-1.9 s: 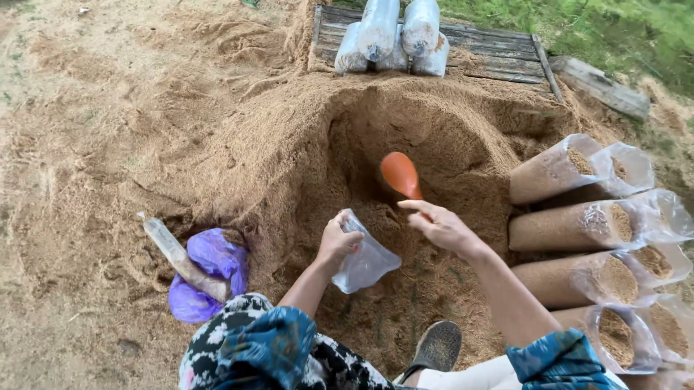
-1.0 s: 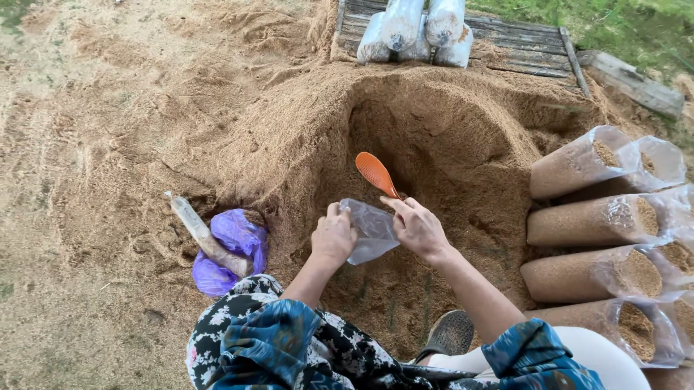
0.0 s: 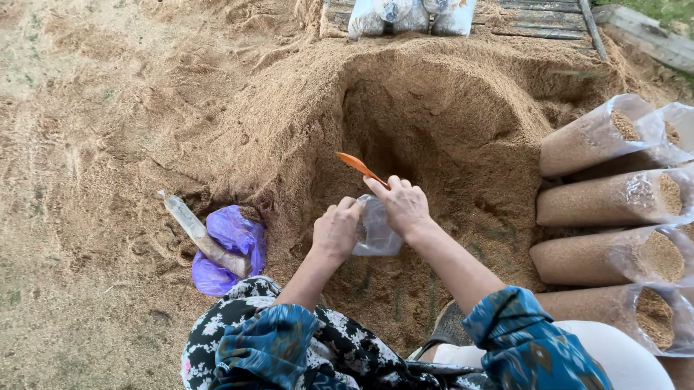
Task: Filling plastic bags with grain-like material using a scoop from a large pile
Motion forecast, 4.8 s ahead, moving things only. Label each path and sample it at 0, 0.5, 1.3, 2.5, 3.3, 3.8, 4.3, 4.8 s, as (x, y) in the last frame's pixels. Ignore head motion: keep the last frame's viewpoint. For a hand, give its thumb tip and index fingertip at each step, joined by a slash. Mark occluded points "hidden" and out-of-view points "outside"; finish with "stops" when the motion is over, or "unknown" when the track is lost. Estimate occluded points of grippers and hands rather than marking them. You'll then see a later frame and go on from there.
orange plastic scoop: (360, 168) (411, 154) (397, 203) (386, 164) (391, 190) (399, 172) (384, 179) (448, 197)
clear plastic bag: (376, 229) (359, 220) (360, 212) (369, 212) (367, 204) (372, 206) (371, 222) (363, 211)
left hand: (351, 226)/(363, 207) (339, 223)/(346, 204) (350, 231)/(335, 194) (364, 237)/(346, 201) (357, 226)/(342, 188) (363, 230)/(345, 191) (367, 232)/(344, 190) (356, 235)/(330, 190)
right hand: (385, 206)/(371, 181) (418, 180)/(426, 159) (408, 222)/(407, 219) (426, 174)/(419, 172) (406, 214)/(408, 204) (429, 188)/(420, 176) (416, 174)/(401, 170) (468, 199)/(462, 195)

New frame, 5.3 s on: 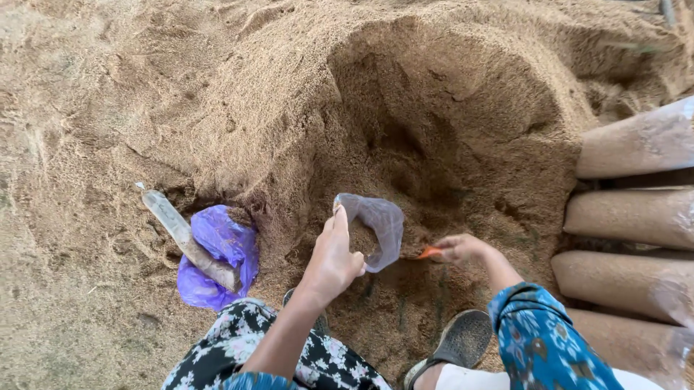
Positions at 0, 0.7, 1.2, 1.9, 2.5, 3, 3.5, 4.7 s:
orange plastic scoop: (425, 253) (406, 182) (410, 187) (468, 152) (432, 164) (406, 173) (392, 204) (390, 189)
left hand: (356, 258)/(337, 209) (362, 260)/(340, 211) (372, 257)/(351, 206) (360, 259)/(338, 206) (360, 250)/(339, 199) (365, 254)/(342, 201) (367, 246)/(346, 197) (352, 256)/(334, 204)
right hand: (440, 254)/(437, 246) (427, 202)/(426, 185) (451, 198)/(440, 177) (499, 171)/(493, 160) (425, 195)/(422, 182) (438, 192)/(431, 176) (443, 207)/(424, 191) (404, 208)/(407, 198)

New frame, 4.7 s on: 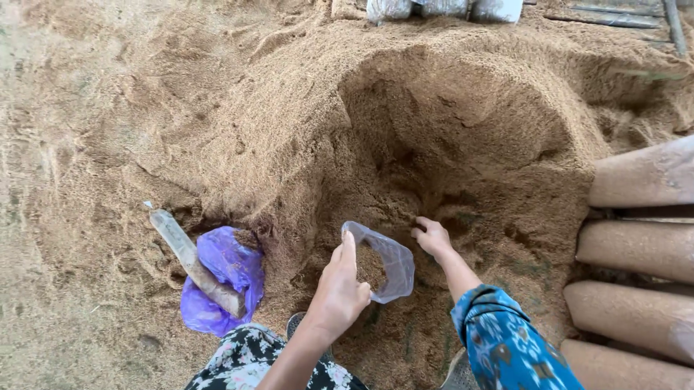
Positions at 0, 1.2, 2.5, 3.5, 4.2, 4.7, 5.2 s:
orange plastic scoop: (399, 211) (403, 213) (409, 199) (447, 206) (380, 202) (404, 198) (371, 241)
left hand: (363, 287)/(345, 232) (366, 286)/(344, 232) (356, 280)/(348, 235) (355, 287)/(348, 240) (352, 287)/(349, 239) (361, 272)/(349, 229) (360, 273)/(339, 225)
right hand: (414, 231)/(416, 220) (455, 221)/(439, 212) (446, 222)/(435, 203) (481, 215)/(474, 207) (402, 221)/(400, 210) (445, 219)/(435, 201) (424, 242)/(404, 238)

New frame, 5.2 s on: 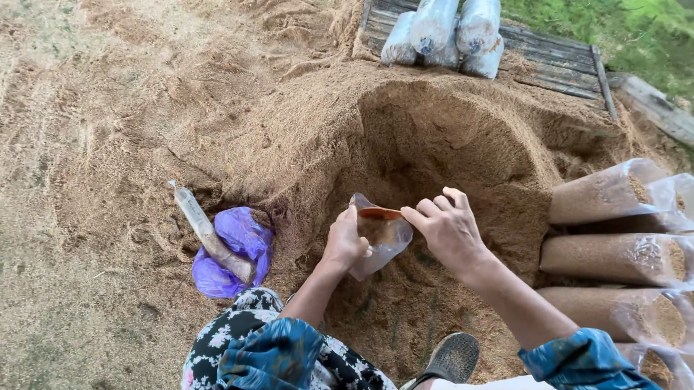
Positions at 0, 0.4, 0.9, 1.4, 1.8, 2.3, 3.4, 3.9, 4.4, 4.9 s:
orange plastic scoop: (382, 213) (449, 186) (421, 190) (394, 194) (406, 200) (412, 191) (386, 205) (404, 196) (389, 207) (517, 180)
right hand: (425, 215)/(408, 212) (475, 199)/(470, 194) (406, 221)/(406, 211) (423, 208)/(419, 199) (442, 210)/(432, 196) (452, 201)/(443, 195) (408, 220)/(404, 212) (442, 206)/(433, 192) (431, 214)/(418, 210) (544, 198)/(531, 189)

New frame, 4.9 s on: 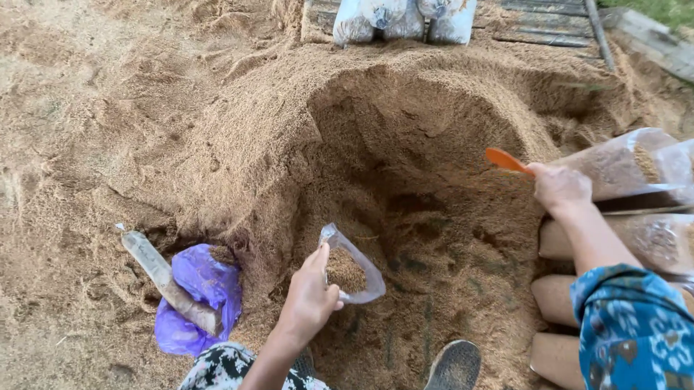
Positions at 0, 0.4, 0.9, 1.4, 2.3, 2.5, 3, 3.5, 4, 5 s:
orange plastic scoop: (507, 161) (465, 171) (417, 181) (510, 146) (433, 123) (451, 73) (424, 141) (401, 200) (454, 257) (403, 216)
right hand: (540, 180)/(524, 170) (475, 148)/(468, 152) (435, 199)/(429, 193) (529, 177)/(517, 156) (470, 144)/(449, 130) (483, 91)/(469, 82) (446, 149)/(437, 146) (432, 230)/(416, 206) (469, 271)/(463, 262) (440, 228)/(433, 224)

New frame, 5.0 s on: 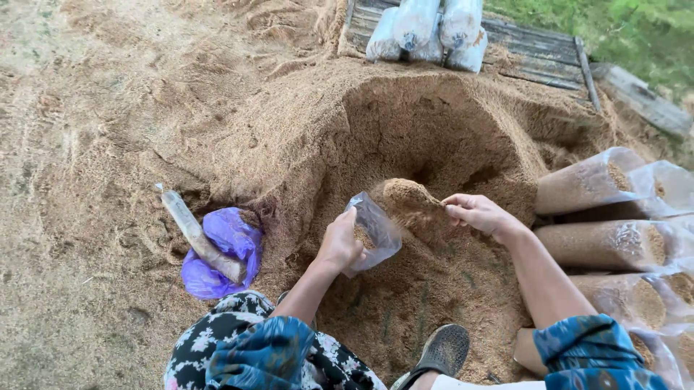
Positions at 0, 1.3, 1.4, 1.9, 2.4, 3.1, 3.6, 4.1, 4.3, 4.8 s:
orange plastic scoop: (415, 197) (416, 225) (405, 215) (411, 189) (376, 211) (436, 270) (404, 230) (406, 196) (384, 206) (456, 195)
right hand: (447, 208)/(440, 207) (423, 237)/(423, 233) (414, 232)/(414, 228) (441, 204)/(436, 201) (411, 208)/(409, 211) (451, 275)/(449, 274) (415, 241)/(414, 239) (439, 205)/(432, 202) (412, 207)/(409, 207) (481, 206)/(479, 202)

